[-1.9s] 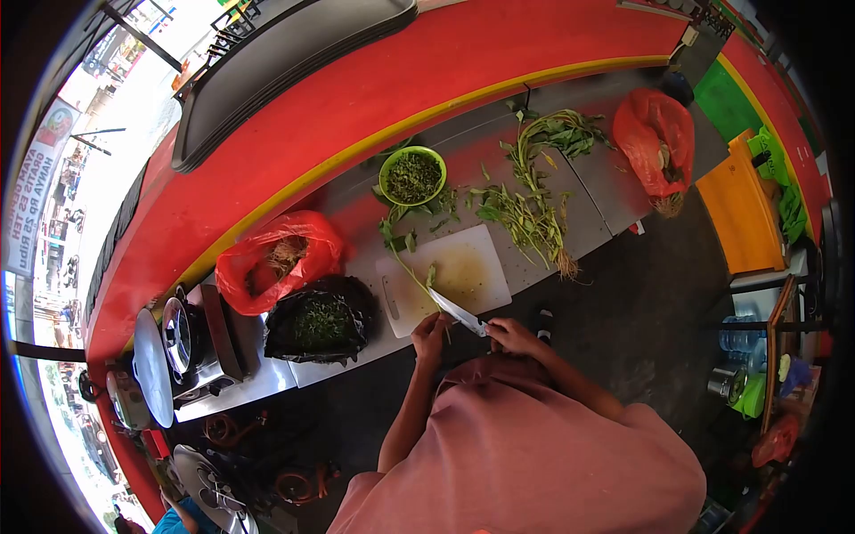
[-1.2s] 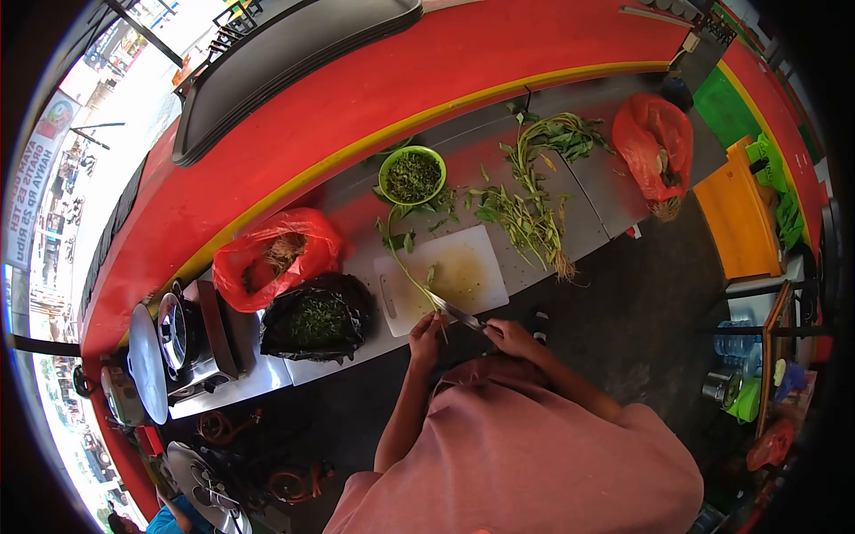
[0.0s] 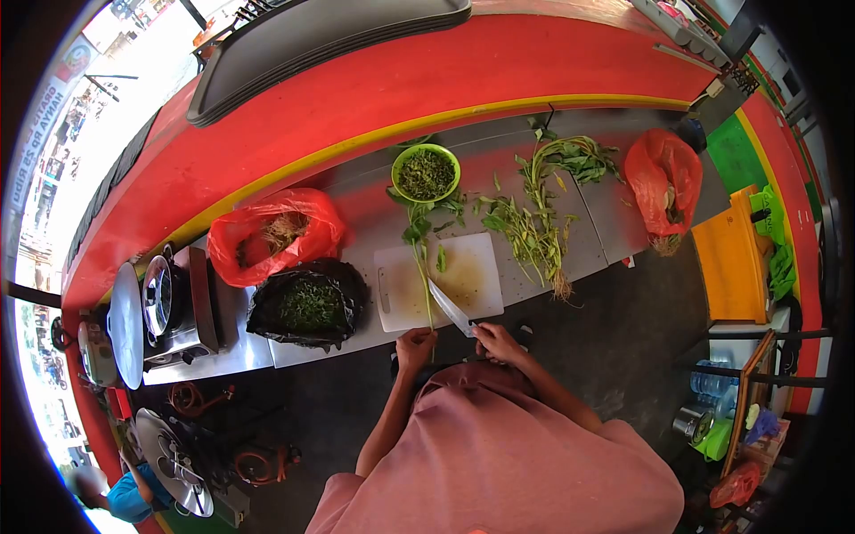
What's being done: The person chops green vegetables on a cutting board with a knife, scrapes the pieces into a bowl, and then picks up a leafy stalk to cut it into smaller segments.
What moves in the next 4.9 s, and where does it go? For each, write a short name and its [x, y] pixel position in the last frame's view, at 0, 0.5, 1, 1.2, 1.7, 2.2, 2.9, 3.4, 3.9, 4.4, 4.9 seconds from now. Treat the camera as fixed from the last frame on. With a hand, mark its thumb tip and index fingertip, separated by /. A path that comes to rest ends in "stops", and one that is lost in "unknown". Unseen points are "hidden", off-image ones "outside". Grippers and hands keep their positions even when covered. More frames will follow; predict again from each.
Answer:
long leafy green stalk: [426, 283] [410, 283] [403, 283] [404, 280] [411, 286] [423, 292] [423, 290] [421, 289] [416, 286] [416, 268] [405, 287]
left hand: [434, 329]/[428, 328] [429, 334]/[428, 331] [420, 306]/[410, 307] [412, 303]/[406, 303] [407, 317]/[413, 319] [422, 324]/[427, 327] [421, 324]/[426, 327] [416, 321]/[425, 324] [412, 300]/[401, 295] [415, 276]/[411, 271] [408, 287]/[408, 287]

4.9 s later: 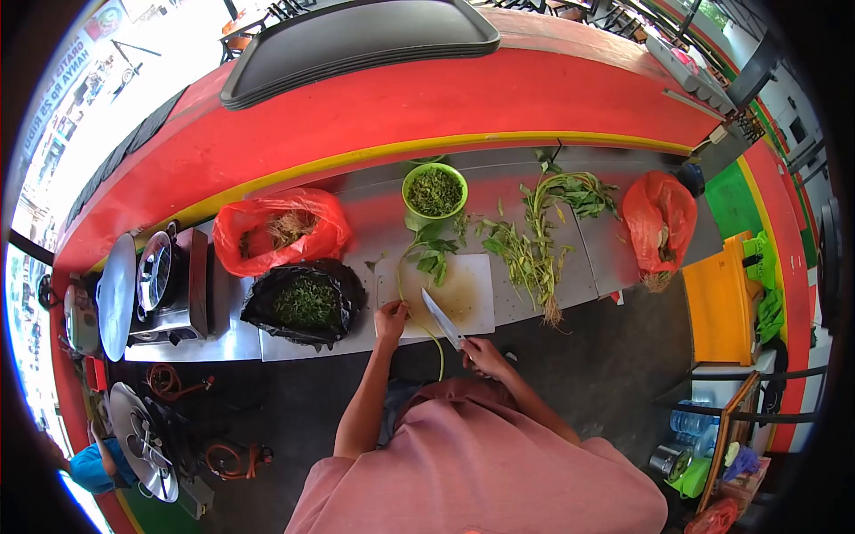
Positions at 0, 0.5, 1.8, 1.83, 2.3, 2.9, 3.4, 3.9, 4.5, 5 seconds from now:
long leafy green stalk: [402, 296] [394, 301] [419, 314] [420, 314] [421, 311] [395, 301] [379, 295] [416, 310] stops
left hand: [405, 297]/[405, 297] [390, 291]/[397, 292] [416, 315]/[422, 315] [416, 315]/[422, 315] [420, 315]/[426, 314] [393, 284]/[395, 280] [384, 281]/[382, 274] [414, 324]/[410, 319] stops

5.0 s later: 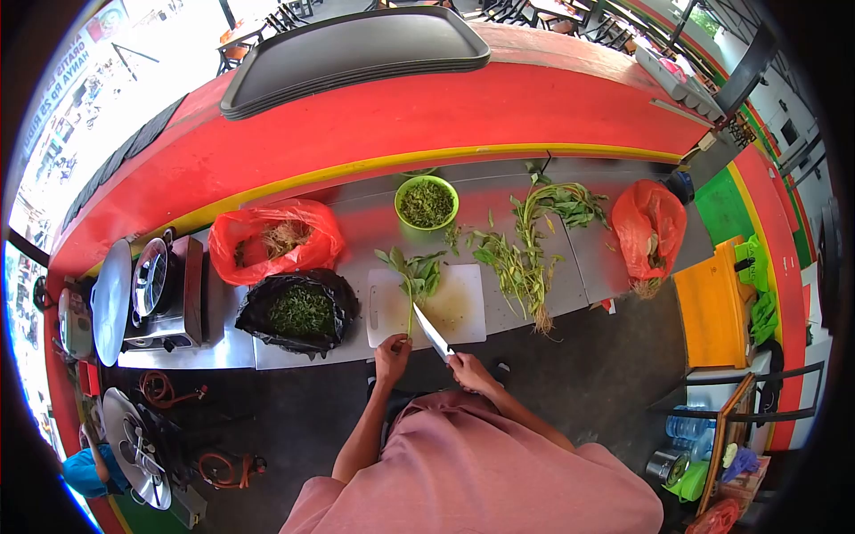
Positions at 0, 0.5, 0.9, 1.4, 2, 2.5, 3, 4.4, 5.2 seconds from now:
kitchen knife: [437, 340] [435, 338] [428, 335] [427, 332] [430, 330] [455, 314] [451, 304] [435, 311] [447, 316]
long leafy green stalk: [410, 320] [400, 324] [397, 335] [399, 341] [402, 359] [368, 319] [400, 321] [385, 322] [374, 321]
small pile of cut green leaves: [427, 278] [427, 278] [427, 278] [427, 278] [427, 278] [427, 278] [427, 278] [405, 283] [397, 286]
left hand: [409, 338]/[405, 333] [396, 347]/[392, 342] [394, 358]/[390, 353] [395, 360]/[391, 355] [398, 366]/[395, 360] [375, 320]/[369, 320] [429, 294]/[416, 294] [399, 302]/[394, 297] [388, 303]/[385, 305]
right hand: [448, 352]/[450, 363] [448, 352]/[450, 366] [442, 350]/[448, 356] [441, 345]/[452, 349] [443, 345]/[453, 343] [460, 336]/[468, 342] [454, 322]/[459, 335] [436, 326]/[443, 333] [454, 334]/[456, 340]

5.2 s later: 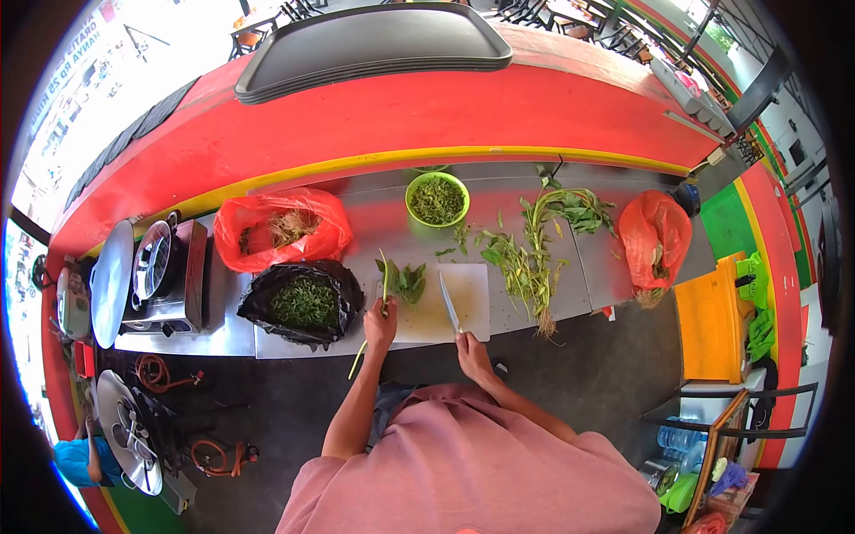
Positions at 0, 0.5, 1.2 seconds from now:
kitchen knife: [453, 314] [474, 333] [464, 323]
long leafy green stalk: [379, 315] [402, 326] [400, 328]
left hand: [394, 298]/[391, 300] [426, 310]/[425, 303] [417, 313]/[418, 304]
right hand: [458, 332]/[460, 338] [483, 352]/[489, 360] [480, 337]/[486, 345]

